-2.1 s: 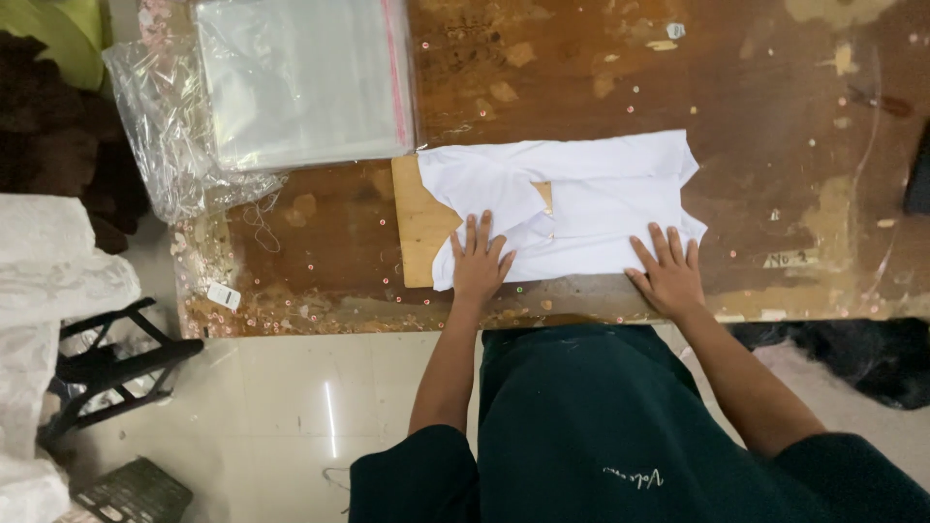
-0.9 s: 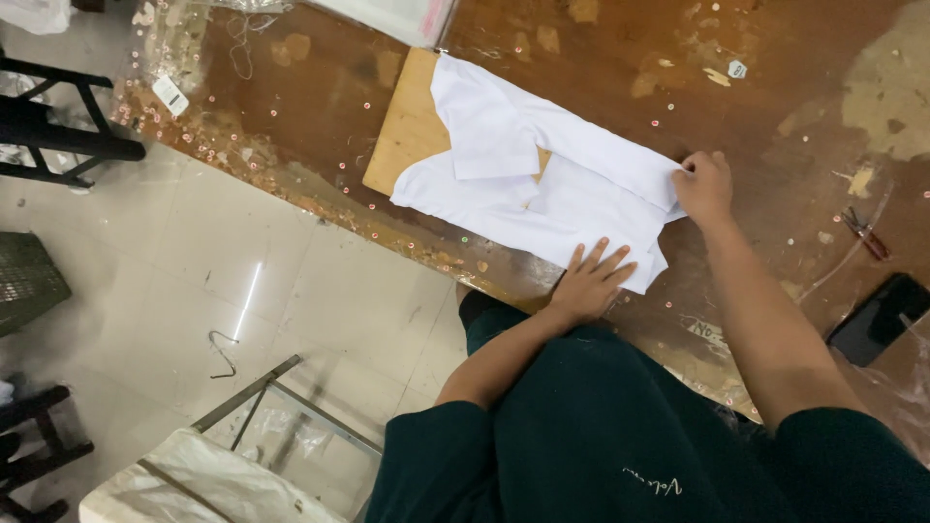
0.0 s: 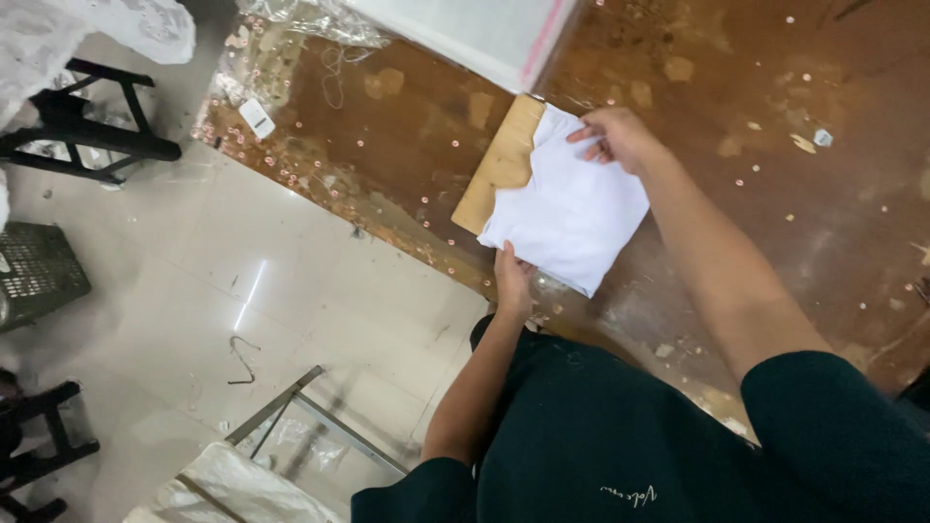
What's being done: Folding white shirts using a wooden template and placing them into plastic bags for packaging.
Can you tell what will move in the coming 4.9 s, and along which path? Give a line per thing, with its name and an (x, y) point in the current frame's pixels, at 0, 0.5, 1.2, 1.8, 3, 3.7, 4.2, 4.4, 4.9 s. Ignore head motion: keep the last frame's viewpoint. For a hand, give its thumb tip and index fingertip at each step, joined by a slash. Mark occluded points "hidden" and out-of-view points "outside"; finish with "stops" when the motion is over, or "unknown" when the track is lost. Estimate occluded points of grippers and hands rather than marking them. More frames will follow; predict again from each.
white collared shirt: (570, 206) (556, 195) (640, 152) (667, 221) (663, 220) (656, 221) (651, 217) (655, 217) (657, 212)
wooden folding board: (501, 160) (493, 155) (638, 165) (655, 307) (642, 308) (638, 311) (633, 306) stops
left hand: (521, 244)/(521, 242) (484, 236)/(472, 238) (540, 216)/(526, 212) (576, 280)/(582, 259) (593, 250)/(587, 244) (589, 253)/(576, 246) (582, 246)/(568, 239) (593, 220)/(578, 216) (594, 198)/(582, 198)
right hand: (590, 119)/(584, 124) (572, 126)/(574, 100) (714, 152)/(724, 126) (734, 281)/(743, 270) (715, 275)/(735, 265) (708, 275)/(720, 266) (719, 262)/(722, 252) (728, 241)/(730, 233) (718, 225)/(721, 220)

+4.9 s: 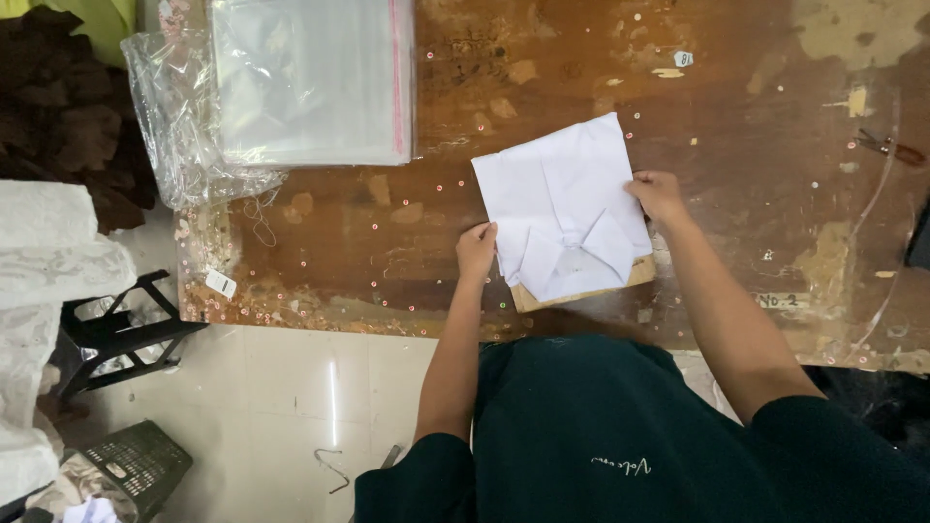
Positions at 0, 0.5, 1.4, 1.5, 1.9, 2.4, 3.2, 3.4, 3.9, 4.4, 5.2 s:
wooden folding board: (584, 292) (586, 291) (585, 290) (585, 290) (578, 297) (578, 298) (580, 301) (581, 298) (586, 290) (584, 288) (647, 354)
left hand: (496, 224)/(492, 226) (500, 192)/(485, 189) (492, 225)/(474, 217) (498, 252)/(481, 243) (508, 262)/(497, 255) (522, 287)/(512, 276) (521, 288)/(506, 272) (518, 287)/(505, 274) (512, 286)/(507, 278) (527, 227)/(529, 205) (554, 219)/(560, 189)
right hand: (625, 188)/(629, 180) (614, 159)/(624, 160) (648, 186)/(651, 189) (651, 213)/(653, 215) (643, 232)/(646, 236) (646, 227)/(646, 233) (644, 248)/(646, 246) (646, 242)/(651, 242) (654, 239)/(653, 242) (604, 305)/(597, 299) (692, 413)/(683, 405)

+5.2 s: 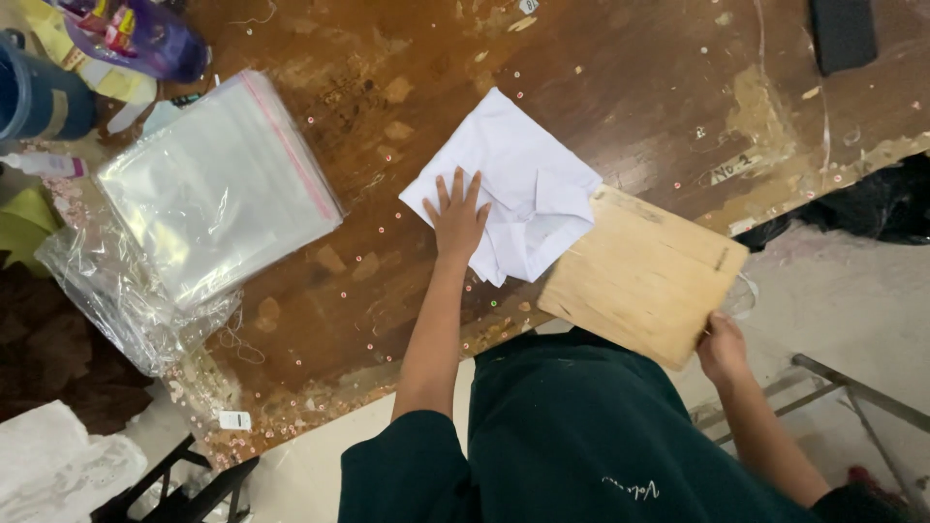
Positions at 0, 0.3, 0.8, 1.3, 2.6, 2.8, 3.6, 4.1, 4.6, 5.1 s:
white collared shirt: (501, 185) (499, 186) (499, 196) (502, 209) (526, 209) (527, 208) (530, 204) (582, 193) (606, 196) (629, 202)
wooden folding board: (642, 276) (708, 251) (679, 85) (682, 72) stops
clear plastic bag: hidden hidden hidden hidden hidden (191, 191) (221, 193) (428, 233) (450, 236) (442, 223)
clear plastic bag: hidden hidden hidden hidden hidden hidden (308, 137) (323, 149) stops
left hand: (487, 203)/(478, 174) (515, 233)/(509, 202) (501, 266)/(470, 246) (505, 264)/(467, 264) (430, 226)/(426, 215) (324, 208)/(318, 201) (339, 221)/(341, 219) (505, 281)/(499, 282) (541, 263)/(525, 238) (533, 237)/(527, 214)
right hand: (710, 308)/(700, 304) (762, 313)/(757, 303) (679, 174)/(687, 162) (549, 182)/(561, 158) (533, 216)/(543, 208) (535, 216)/(545, 209) (540, 211)/(549, 208) (589, 206)/(599, 198) (615, 213)/(630, 209) (637, 230)/(654, 222)

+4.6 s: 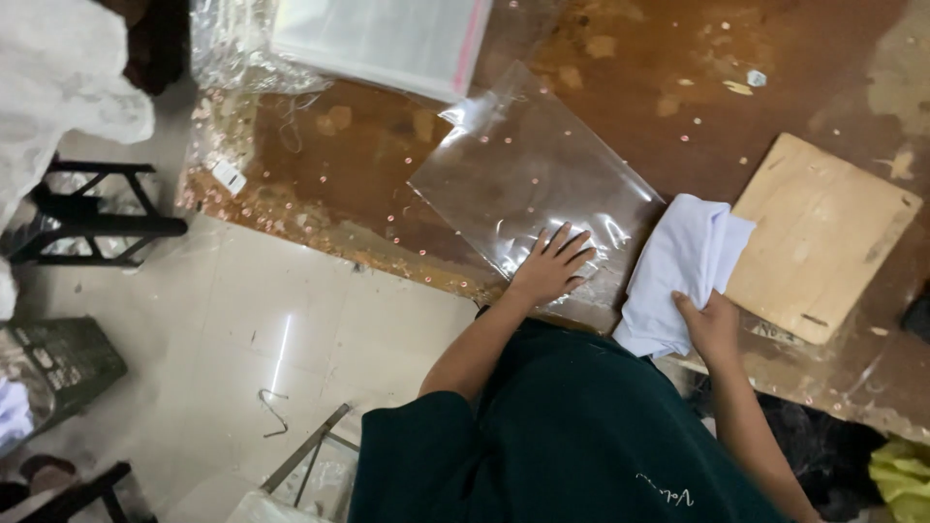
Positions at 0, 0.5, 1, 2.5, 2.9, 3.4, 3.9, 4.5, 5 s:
white collared shirt: (680, 273) (690, 293) (654, 293) (664, 220) (680, 232) (679, 259) (686, 266) (693, 252) (690, 235)
clear plastic bag: (538, 196) (539, 182) (535, 182) (674, 236) (685, 249) (684, 258) (686, 266) (685, 266) (687, 250)
left hand: (585, 278)/(593, 249) (596, 254)/(607, 235) (591, 236)/(608, 227) (686, 381)/(720, 384) (701, 335)/(720, 317) (676, 266)/(690, 238) (673, 288)/(688, 260) (661, 293)/(675, 268) (617, 266)/(597, 237)
right hand: (676, 291)/(687, 299) (678, 318)/(693, 324) (657, 330)/(667, 318) (642, 266)/(661, 261) (667, 297)/(699, 283) (638, 303)/(683, 286) (624, 310)/(666, 288) (622, 301)/(658, 284) (650, 297)/(706, 297)

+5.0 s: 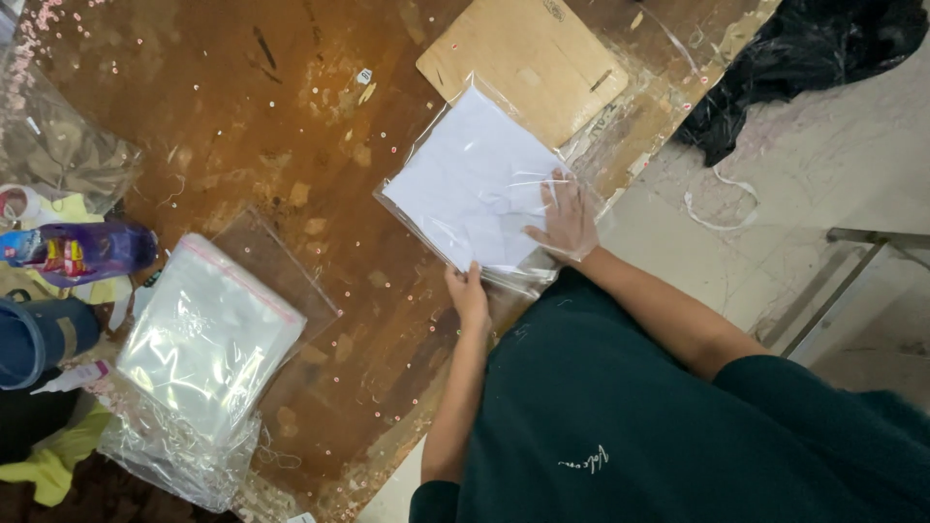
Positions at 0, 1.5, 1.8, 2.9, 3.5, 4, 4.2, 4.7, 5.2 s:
white collared shirt: (474, 182) (423, 165) (423, 168) (413, 170) (420, 170) (433, 192) (438, 192) (433, 193) (419, 207)
clear plastic bag: (487, 189) (436, 175) (432, 177) (429, 182) (427, 181) (430, 196) (435, 196) (432, 198) (413, 207)
left hand: (473, 261)/(447, 262) (461, 282)/(459, 277) (454, 288)/(455, 280) (417, 294)/(424, 288) (439, 298)/(436, 289) (418, 283)/(420, 284) (420, 281)/(420, 284) (484, 276)/(465, 247) (489, 284)/(474, 261)
right hand: (523, 231)/(541, 182) (493, 279)/(489, 274) (476, 294)/(474, 289) (807, 108)/(804, 112) (554, 208)/(545, 201) (531, 185)/(545, 184) (534, 187)/(544, 187) (498, 273)/(473, 249) (492, 211)/(488, 180)

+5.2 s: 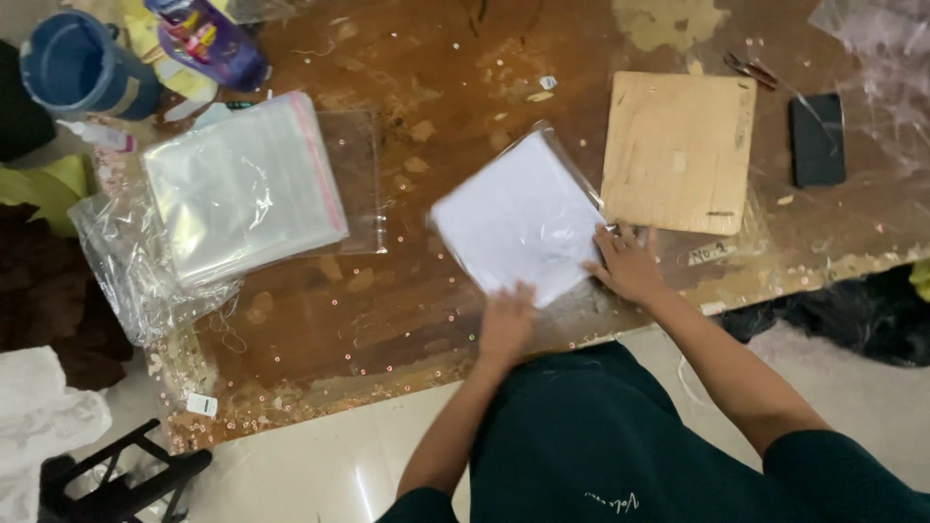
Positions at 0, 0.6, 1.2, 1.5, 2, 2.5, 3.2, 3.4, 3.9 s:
white collared shirt: (520, 218) (476, 222) hidden hidden hidden hidden hidden hidden hidden
clear plastic bag: (520, 215) (473, 220) hidden hidden hidden hidden hidden hidden hidden
left hand: (536, 319)/(538, 292) (517, 349)/(522, 334) (525, 329)/(524, 312) (543, 322)/(525, 290) (563, 357)/(556, 318) outside outside outside outside
right hand: (583, 264)/(594, 237) (487, 150)/(486, 156) (551, 209)/(546, 196) (576, 333)/(553, 297) (604, 367)/(611, 344) outside outside outside outside

